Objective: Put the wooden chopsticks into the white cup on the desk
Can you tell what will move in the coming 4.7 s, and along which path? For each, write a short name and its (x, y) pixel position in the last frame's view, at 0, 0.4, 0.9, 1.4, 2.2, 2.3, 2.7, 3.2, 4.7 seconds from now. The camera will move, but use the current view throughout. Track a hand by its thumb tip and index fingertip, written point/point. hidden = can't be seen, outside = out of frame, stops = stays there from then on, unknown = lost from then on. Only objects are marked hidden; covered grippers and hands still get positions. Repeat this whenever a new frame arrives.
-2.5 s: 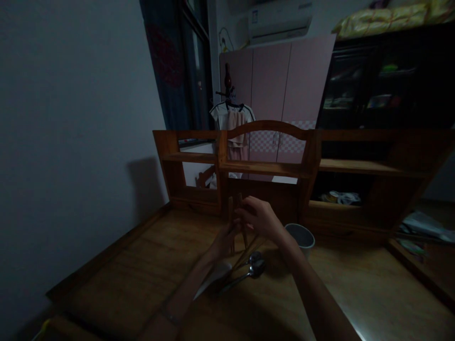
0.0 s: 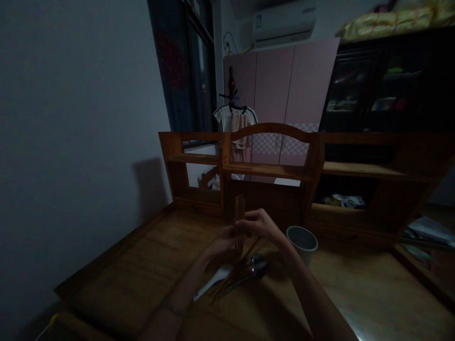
left hand: (247, 236)/(250, 232) (243, 233)/(243, 231) (244, 232)/(245, 226) (244, 231)/(244, 226) (243, 231)/(242, 226) (243, 232)/(242, 227) (244, 232)/(242, 232) (244, 230)/(242, 230) (244, 230)/(243, 227)
right hand: (238, 224)/(238, 228) (241, 222)/(247, 227) (242, 219)/(249, 227) (241, 219)/(249, 227) (241, 219)/(244, 224) (241, 219)/(244, 224) (242, 219)/(244, 221) (260, 237)/(258, 230) (252, 228)/(254, 233)

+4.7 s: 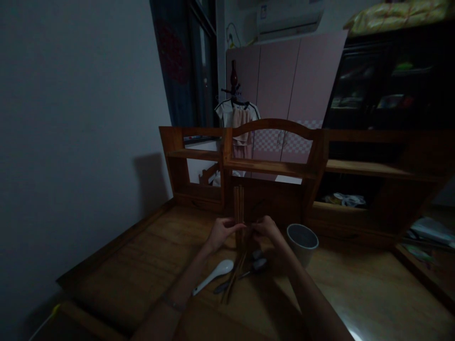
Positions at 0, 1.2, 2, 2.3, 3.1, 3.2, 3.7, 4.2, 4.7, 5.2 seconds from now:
pair of wooden chopsticks: (238, 264) (249, 219) (249, 220) (249, 221) (250, 222) (250, 223) (249, 222) (248, 223) (251, 223) (253, 221)
left hand: (245, 226)/(243, 224) (246, 231)/(245, 226) (249, 234)/(246, 232) (249, 235)/(247, 233) (248, 234)/(251, 231) (247, 233)/(253, 229) (248, 234)/(256, 230) (247, 236)/(256, 231) (246, 237)/(252, 228) (244, 228)/(245, 224)
right hand: (252, 225)/(255, 229) (247, 208)/(251, 211) (248, 215)/(247, 217) (248, 216)/(251, 220) (246, 212)/(247, 216) (246, 213)/(247, 217) (246, 212)/(246, 216) (242, 214)/(240, 212) (238, 217)/(237, 213) (243, 206)/(238, 203)

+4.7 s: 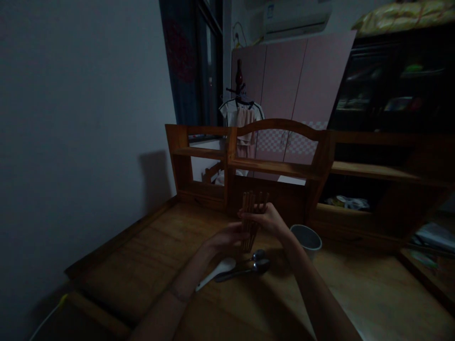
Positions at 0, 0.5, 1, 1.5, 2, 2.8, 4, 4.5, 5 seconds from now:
pair of wooden chopsticks: (247, 222) (248, 220) (240, 220) (212, 205) (219, 208) (243, 224) (306, 200) (309, 222) (309, 223)
pair of wooden chopsticks: hidden hidden hidden (242, 237) (227, 253) (242, 252) stops
pair of wooden chopsticks: (255, 222) (257, 220) (250, 220) (239, 234) (224, 250) (220, 241) stops
left hand: (250, 235)/(256, 227) (248, 227)/(249, 223) (246, 226)/(246, 223) (217, 205)/(220, 203) (225, 209)/(227, 206) (250, 233)/(252, 228) (253, 229)/(259, 242) (244, 219)/(250, 231) (241, 216)/(247, 227)
right hand: (243, 216)/(241, 212) (248, 205)/(243, 202) (244, 204)/(238, 205) (251, 211)/(252, 216) (248, 229)/(248, 237) (249, 213)/(251, 206) (317, 173)/(320, 179) (312, 204)/(314, 210) (308, 212)/(312, 218)

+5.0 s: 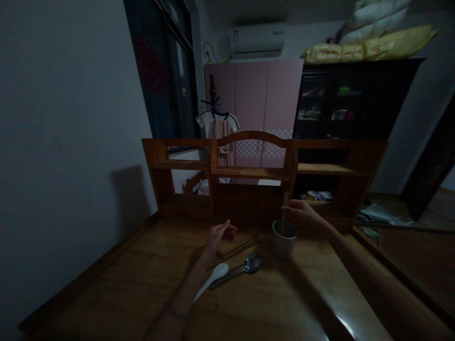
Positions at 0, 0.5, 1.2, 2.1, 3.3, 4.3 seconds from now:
pair of wooden chopsticks: (233, 252) (237, 249) (236, 249) (235, 241) (230, 223) (283, 273)
left hand: (229, 221)/(235, 230) (241, 253)/(237, 246) (237, 250)/(236, 246) (235, 239)/(236, 240) (230, 225)/(235, 223) (292, 277)/(290, 272)
right hand: (283, 208)/(288, 212) (300, 186)/(298, 185) (299, 195)/(295, 192) (257, 273)/(253, 275) (259, 271)/(253, 272) (289, 260)/(286, 260)

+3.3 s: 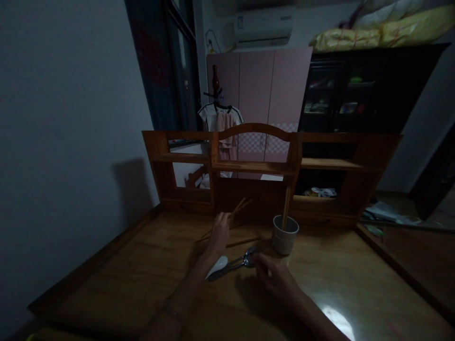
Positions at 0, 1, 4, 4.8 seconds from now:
pair of wooden chopsticks: (229, 217) (279, 267) (302, 210) (302, 210)
left hand: (229, 219)/(235, 217) (291, 273)/(289, 268) unknown
right hand: (257, 266)/(251, 266) (288, 256)/(285, 256) unknown

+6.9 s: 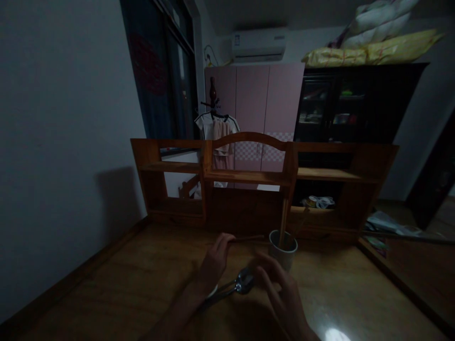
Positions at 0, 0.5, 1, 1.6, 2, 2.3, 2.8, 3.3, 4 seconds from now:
pair of wooden chopsticks: (235, 239) (271, 272) (266, 276) (270, 273) (274, 271) (339, 221) (309, 232) (307, 234) (307, 236)
left hand: (228, 244)/(236, 240) (266, 283)/(275, 283) (264, 288)/(272, 290) (237, 247)/(244, 253) (231, 241)/(221, 227) (227, 241)/(237, 256) (229, 245)/(224, 232) (231, 247)/(227, 235) (231, 248)/(230, 237)
right hand: (264, 272)/(260, 263) (278, 272)/(274, 275) (270, 276)/(269, 278) (272, 272)/(270, 273) (279, 266)/(277, 265) (340, 222)/(338, 229) (308, 232)/(312, 243) (304, 235)/(310, 248) (299, 238)/(303, 240)

